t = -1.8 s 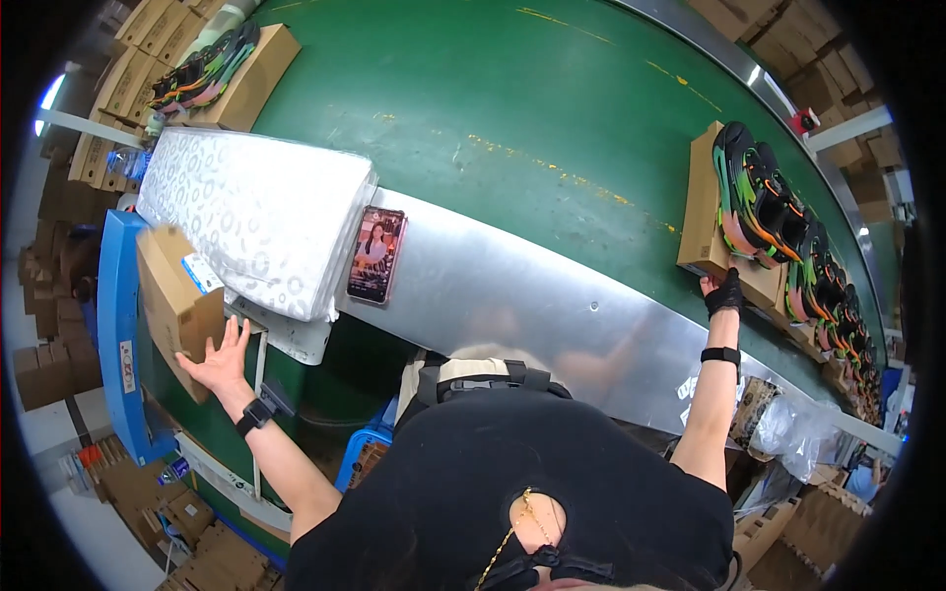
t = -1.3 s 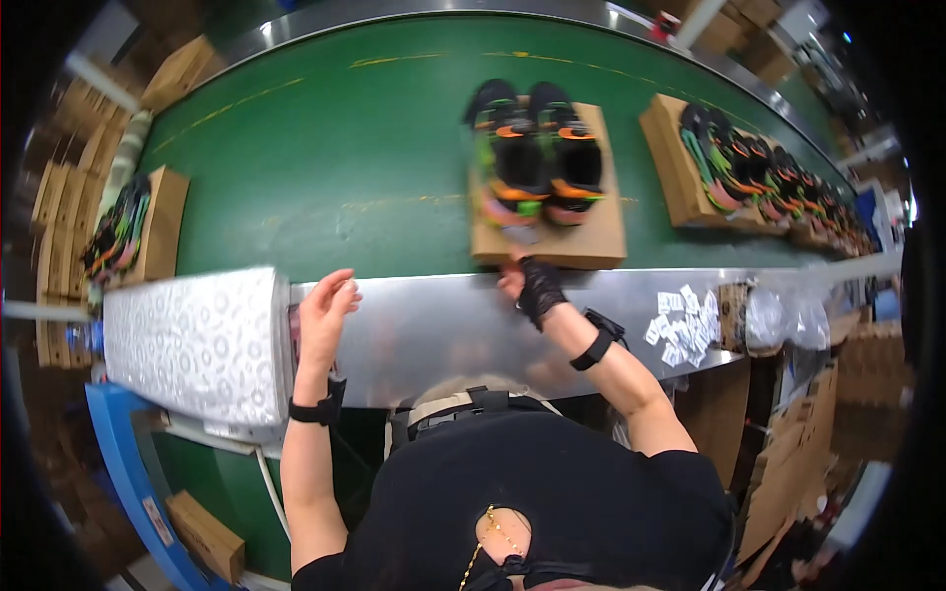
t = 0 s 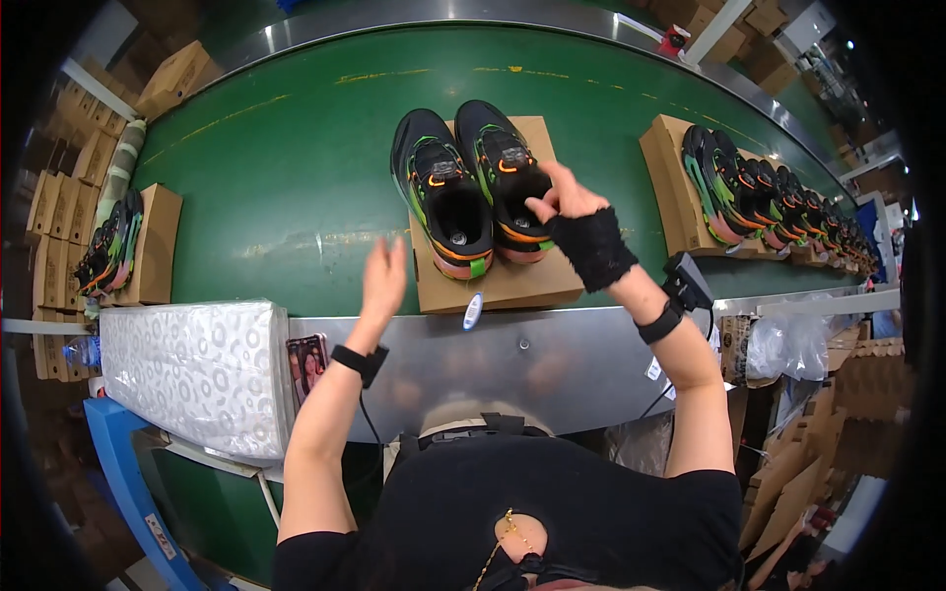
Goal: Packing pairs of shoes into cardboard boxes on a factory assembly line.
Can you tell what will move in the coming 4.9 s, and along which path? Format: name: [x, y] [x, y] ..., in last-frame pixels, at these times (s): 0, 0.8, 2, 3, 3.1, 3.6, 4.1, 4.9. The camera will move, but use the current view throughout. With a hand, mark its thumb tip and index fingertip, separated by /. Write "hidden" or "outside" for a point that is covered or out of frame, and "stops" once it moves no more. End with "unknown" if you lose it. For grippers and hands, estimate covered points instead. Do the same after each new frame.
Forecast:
brown cardboard shoe box: [492, 236] [460, 183] [521, 201] [486, 226] [482, 226] [455, 198] stops
black sneaker with green and orange trim: [440, 192] [497, 411] [509, 408] [509, 408] [509, 408] [509, 408] [509, 408] [497, 409]
black sneaker with green and orange trim: [506, 177] [511, 354] [519, 352] stops
white patterned tissue sheet: [195, 372] [195, 372] [195, 372] [201, 375] [201, 378] [233, 389] [414, 220] [534, 191]
small white desiccant packet: hidden hidden [652, 360] [372, 242] [372, 242] hidden hidden hidden
left hand: [398, 237]/[384, 229] [413, 209]/[401, 211] [389, 286]/[390, 280] [231, 392]/[222, 388] [210, 393]/[210, 393] [194, 286]/[208, 264] [427, 245]/[408, 198] [364, 245]/[367, 242]
right hand: [530, 202]/[544, 162] [549, 389]/[527, 371] [643, 361]/[653, 357] [444, 288]/[446, 285] [448, 283]/[443, 279] [365, 365]/[346, 308] [645, 172]/[646, 170] [550, 446]/[563, 428]

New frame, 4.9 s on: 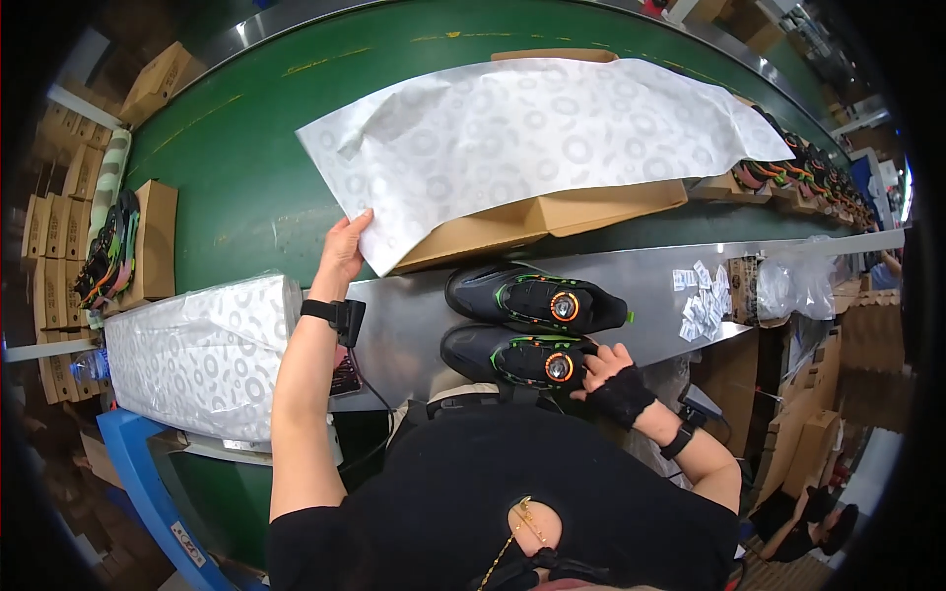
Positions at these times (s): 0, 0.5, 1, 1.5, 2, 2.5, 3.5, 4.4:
brown cardboard shoe box: [525, 214] [525, 214] [525, 214] [525, 214] [525, 214] [446, 151] [426, 168] [233, 501]
black sneaker with green and orange trim: [517, 359] [462, 186] [396, 241] hidden hidden hidden hidden hidden
black sneaker with green and orange trim: [538, 298] [538, 298] [538, 298] [538, 298] [470, 256] [408, 170] hidden hidden
black sneaker with green and orange trim: [643, 110] [643, 110] [643, 110] [643, 110] [643, 110] [643, 110] [643, 110] [622, 116]
black sneaker with green and orange trim: [708, 128] [708, 128] [708, 128] [708, 128] [708, 128] [708, 128] [708, 128] [655, 102]
white patterned tissue sheet: [532, 140] [511, 135] [464, 123] [469, 137] [469, 137] [469, 137] hidden hidden
left hand: [368, 210]/[370, 209] [303, 221]/[306, 218] [422, 162]/[420, 150] [488, 274]/[476, 244] [453, 298]/[446, 252] [390, 146]/[407, 162] [355, 199]/[376, 198] [243, 474]/[258, 454]
right hand: [574, 393]/[585, 373] [531, 236]/[523, 225] [417, 228]/[413, 209] [618, 283]/[613, 287] [562, 258]/[540, 275] [485, 234]/[488, 238] [519, 228]/[499, 205] [654, 140]/[661, 129]

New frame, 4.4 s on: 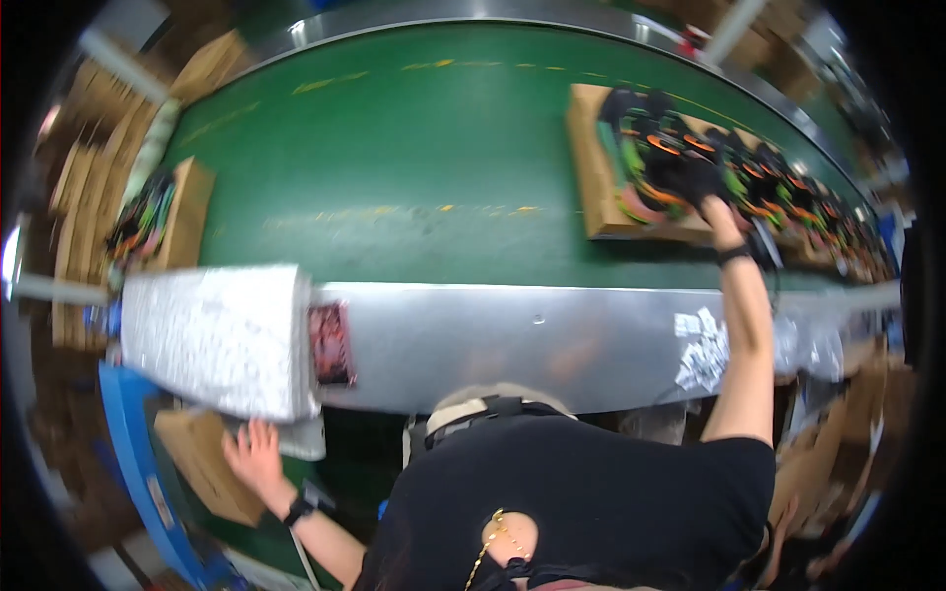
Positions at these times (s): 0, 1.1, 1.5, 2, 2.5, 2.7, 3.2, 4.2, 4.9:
brown cardboard shoe box: [628, 174] [615, 153] [548, 153] [528, 183] [501, 188] [504, 182] [518, 183] [529, 187] [529, 187]
black sneaker with green and orange trim: [639, 155] [508, 372] stops
black sneaker with green and orange trim: [677, 145] [493, 317] [500, 313] stops
white patterned tissue sheet: [214, 337] [214, 337] [214, 337] [214, 337] [214, 337] [214, 338] [214, 341] [459, 155] [549, 171]
left hand: [223, 439]/[242, 427] [541, 294]/[521, 293] [544, 258]/[519, 218] [391, 236]/[391, 227] [307, 286]/[309, 278] [254, 346]/[240, 340] [226, 353]/[224, 354] [434, 198]/[409, 162] [381, 218]/[387, 226]
right hand: [669, 182]/[677, 171] [589, 211]/[582, 167] [576, 201]/[572, 159] [717, 226]/[717, 215] [489, 272]/[482, 234] [489, 268]/[481, 255] [502, 266]/[492, 254] [676, 154]/[696, 158] [555, 413]/[565, 402]

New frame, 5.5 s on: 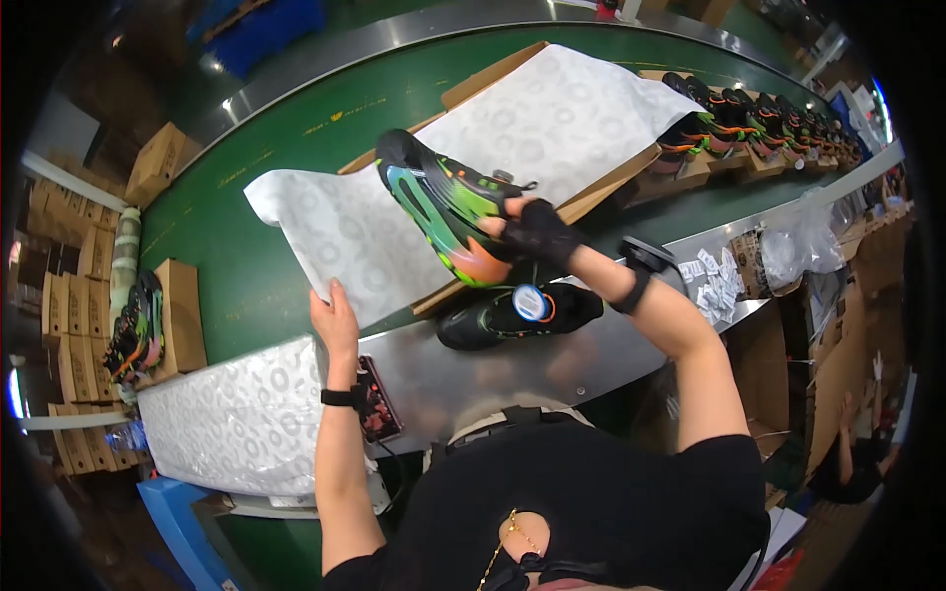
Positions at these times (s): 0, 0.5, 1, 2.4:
brown cardboard shoe box: [510, 192] [510, 192] [510, 192] [424, 203]
black sneaker with green and orange trim: [451, 207] [438, 280] hidden hidden
left hand: [336, 282]/[334, 280] [433, 235]/[424, 218] [478, 268]/[459, 246] [358, 255]/[377, 262]
right hand: [484, 238]/[496, 246] [472, 252]/[472, 228] [597, 279]/[596, 273] [533, 246]/[514, 223]

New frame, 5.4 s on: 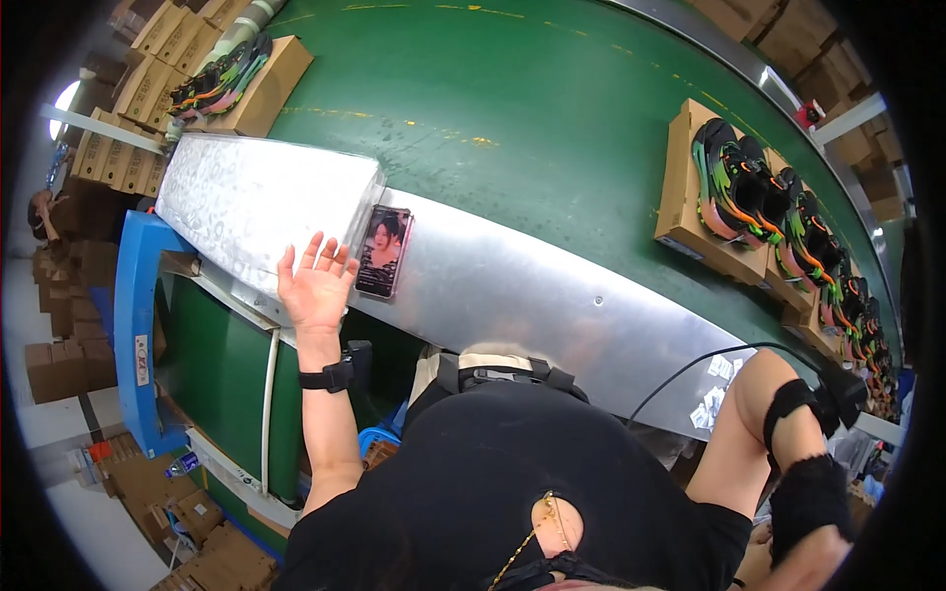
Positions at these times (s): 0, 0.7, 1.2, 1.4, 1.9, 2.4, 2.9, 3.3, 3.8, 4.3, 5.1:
brown cardboard shoe box: [698, 204] [698, 204] [698, 204] [698, 204] [698, 204] [698, 204] [673, 175] [679, 177] [626, 176] stops
black sneaker with green and orange trim: [724, 185] [724, 185] [724, 185] [717, 177] [619, 214] [532, 331] stops
black sneaker with green and orange trim: [760, 185] [760, 185] [760, 185] [755, 193] [666, 200] [532, 279] stops
white patterned tissue sheet: [266, 207] [266, 207] [266, 207] [266, 207] [266, 207] [266, 207] [266, 207] [266, 207] [266, 207] [271, 208] [256, 183]
small white desiccant packet: hidden hidden hidden hidden hidden hidden hidden hidden hidden [722, 369] [535, 173]
left hand: [292, 244]/[324, 230] [327, 216]/[356, 210] [343, 215]/[369, 213] [356, 210]/[382, 210] [435, 188]/[450, 185] [579, 255]/[572, 250] [618, 231]/[629, 180] [606, 228]/[634, 198] [468, 192]/[461, 179] [309, 232]/[287, 222] [191, 165]/[204, 165]
right hand: outside [819, 527]/[827, 530] [832, 290]/[838, 283] [743, 208]/[755, 206] [678, 247]/[690, 240] [631, 240]/[631, 219] [646, 258]/[698, 221] [690, 271]/[726, 263] [713, 350]/[727, 351] [721, 363]/[727, 358] [531, 193]/[550, 142]

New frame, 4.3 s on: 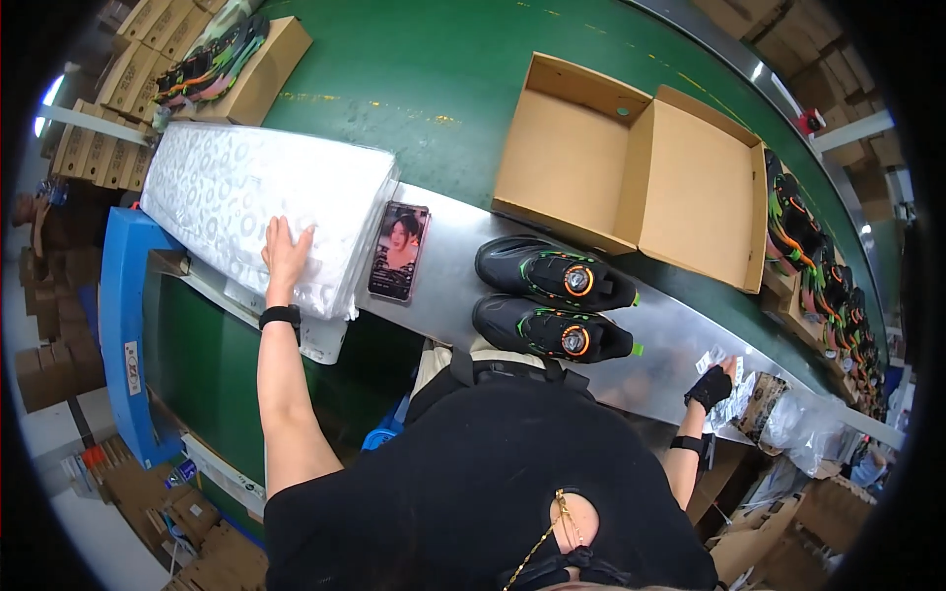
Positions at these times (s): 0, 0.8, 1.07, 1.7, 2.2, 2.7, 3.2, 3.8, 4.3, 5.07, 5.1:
brown cardboard shoe box: [633, 174] [633, 174] [633, 174] [633, 174] [633, 174] [633, 174] [633, 174] [633, 174] [633, 174] [575, 143] [581, 145]
black sneaker with green and orange trim: [554, 331] [554, 331] [554, 331] [554, 331] [553, 331] [553, 159] [487, 186] hidden hidden hidden hidden
black sneaker with green and orange trim: [554, 275] [554, 275] [554, 275] [554, 275] [554, 275] [554, 275] [554, 275] [554, 275] [528, 231] [577, 117] [577, 117]
white patterned tissue sheet: [266, 207] [255, 183] [457, 113] [654, 162] [640, 166] [619, 145] [597, 125] [601, 139] stops
small white desiccant packet: [727, 363] [562, 173] hidden hidden hidden hidden hidden hidden hidden hidden hidden
left hand: [308, 232]/[283, 221] [179, 165]/[193, 164] [523, 63]/[520, 68] [477, 127]/[446, 107] [461, 118]/[463, 120] [408, 121]/[403, 118] [541, 131]/[539, 115] [550, 211]/[541, 186] [513, 240]/[501, 209] [499, 109]/[510, 119] [495, 112]/[505, 125]
right hand: [727, 358]/[732, 353] [558, 194]/[576, 140] [529, 211]/[559, 113] [795, 288]/[803, 290] [590, 377]/[597, 358] [611, 206]/[601, 205] [500, 186]/[496, 172] [648, 294]/[652, 291] [601, 259]/[596, 245] [627, 223]/[658, 186] [621, 226]/[639, 188]

